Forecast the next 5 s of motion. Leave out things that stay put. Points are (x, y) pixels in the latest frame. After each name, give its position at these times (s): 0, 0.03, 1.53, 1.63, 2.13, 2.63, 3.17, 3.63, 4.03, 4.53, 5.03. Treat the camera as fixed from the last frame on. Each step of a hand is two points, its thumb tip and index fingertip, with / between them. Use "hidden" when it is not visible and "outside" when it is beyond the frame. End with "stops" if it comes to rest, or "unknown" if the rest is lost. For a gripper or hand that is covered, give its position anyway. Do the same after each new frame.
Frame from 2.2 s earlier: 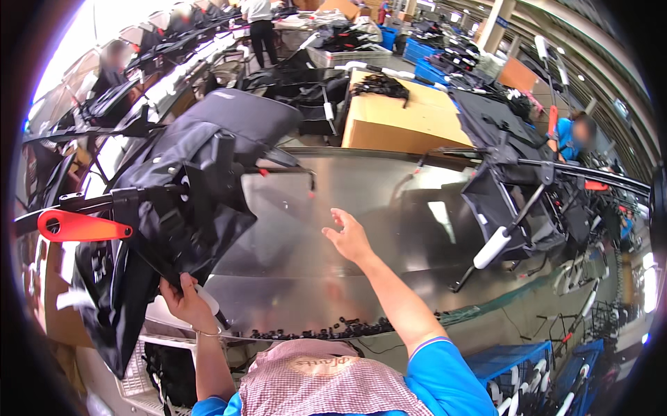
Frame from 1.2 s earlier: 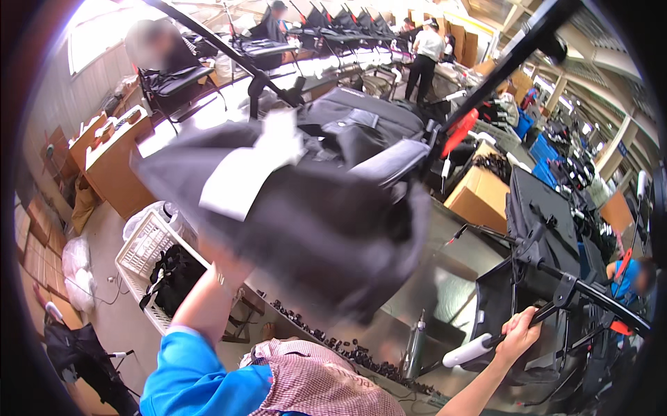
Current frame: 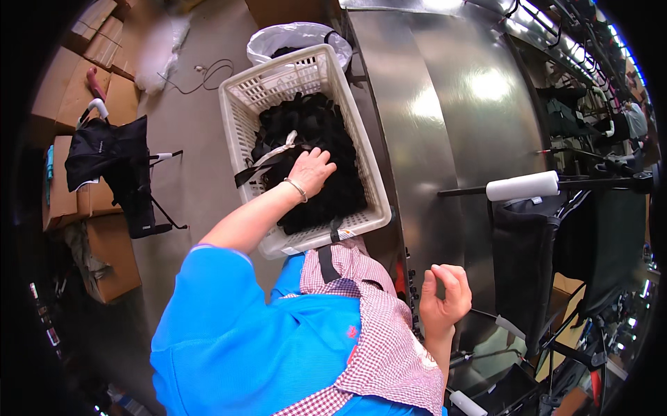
black webbing strap with buckle: hidden hidden (436, 197) (435, 209) (472, 247) (493, 264) (489, 279) (494, 309) (542, 307) (567, 260) (559, 306)
left hand: (322, 180)/(326, 173) (323, 180)/(326, 174) (455, 82)/(448, 81) (458, 111)/(464, 95) (462, 255)/(484, 238) (484, 289)/(514, 262) (476, 301)/(513, 287) (484, 337)/(506, 307) (447, 132)/(440, 127) (501, 94)/(489, 103) (587, 297)/(582, 281)
right hand: (427, 271)/(436, 269) (426, 272)/(434, 269) (487, 253)/(469, 234) (485, 250)/(473, 232) (463, 255)/(471, 242) (473, 273)/(484, 265) (479, 280)/(490, 280) (492, 317)/(488, 316) (554, 388)/(550, 381) (572, 353)/(564, 360) (574, 297)/(575, 291)

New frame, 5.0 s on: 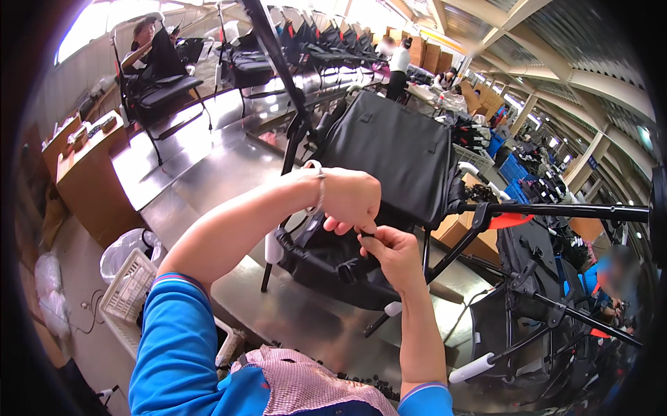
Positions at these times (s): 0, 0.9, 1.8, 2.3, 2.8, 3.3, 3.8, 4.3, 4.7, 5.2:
black stroller frame with fabric seat: (375, 198) (402, 171) (402, 161) (398, 170) (389, 165) (387, 163) (389, 168) (389, 168) (379, 185) (280, 168)
black webbing strap with buckle: (356, 260) (393, 259) (360, 119) (368, 99) (336, 99) (346, 88) (356, 87) (351, 108) (351, 108) hidden
left hand: (364, 226)/(345, 228) (381, 85)/(369, 79) (363, 94)/(366, 92) (355, 114)/(358, 114) (268, 201)/(267, 200) (269, 193)/(270, 191) (240, 227)/(240, 224) (366, 274)/(380, 259) (364, 216)/(372, 189) (245, 234)/(252, 225)
right hand: (363, 240)/(362, 236) (387, 251)/(383, 254) (373, 105)/(369, 102) (438, 179)/(448, 179) (417, 103)/(428, 111) (470, 91)/(464, 115) (413, 113)/(416, 105) (498, 268)/(505, 263) (444, 256)/(448, 246) (353, 221)/(356, 220)

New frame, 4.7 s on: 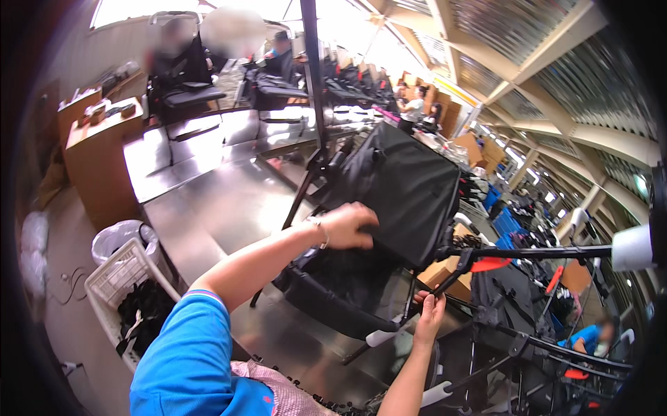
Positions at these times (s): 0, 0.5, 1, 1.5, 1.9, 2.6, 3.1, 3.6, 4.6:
black stroller frame with fabric seat: (380, 224) (302, 195) (254, 151) (299, 170) stops
black stroller frame with fabric seat: (500, 328) (500, 328) (500, 328) (500, 328) (523, 358) (336, 240) (368, 261) stops
black stroller frame with fabric seat: hidden hidden hidden (556, 393) (556, 393) (556, 393) (556, 393) (540, 373) (534, 346)
left hand: (361, 251)/(372, 227) (248, 248)/(256, 241) (156, 186)/(168, 172) (450, 365)/(461, 355) (485, 329)/(476, 347) (232, 175)/(242, 182) (391, 352)/(393, 352) (488, 383)/(484, 381) (517, 333)/(514, 340)
right hand: (430, 297)/(435, 288) (350, 254)/(353, 254) (257, 295)/(263, 282) outside (503, 410)/(495, 400) (385, 314)/(374, 315) (374, 379)/(368, 378) outside outside

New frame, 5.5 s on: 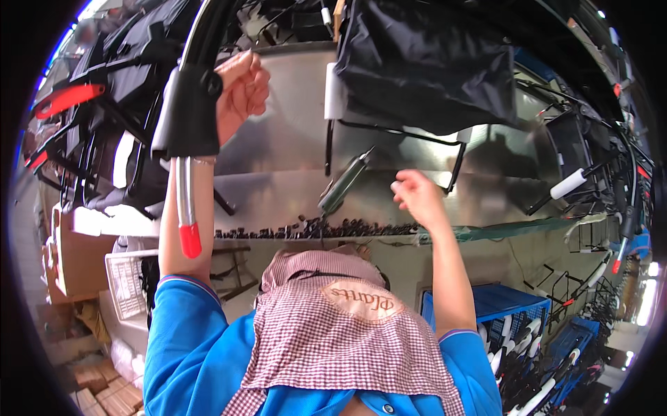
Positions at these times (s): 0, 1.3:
green electric screwdriver: (345, 183) (337, 231)
left hand: (252, 57)/(262, 71) (281, 190)/(285, 196)
right hand: (401, 186)/(406, 183) (342, 245)/(343, 219)

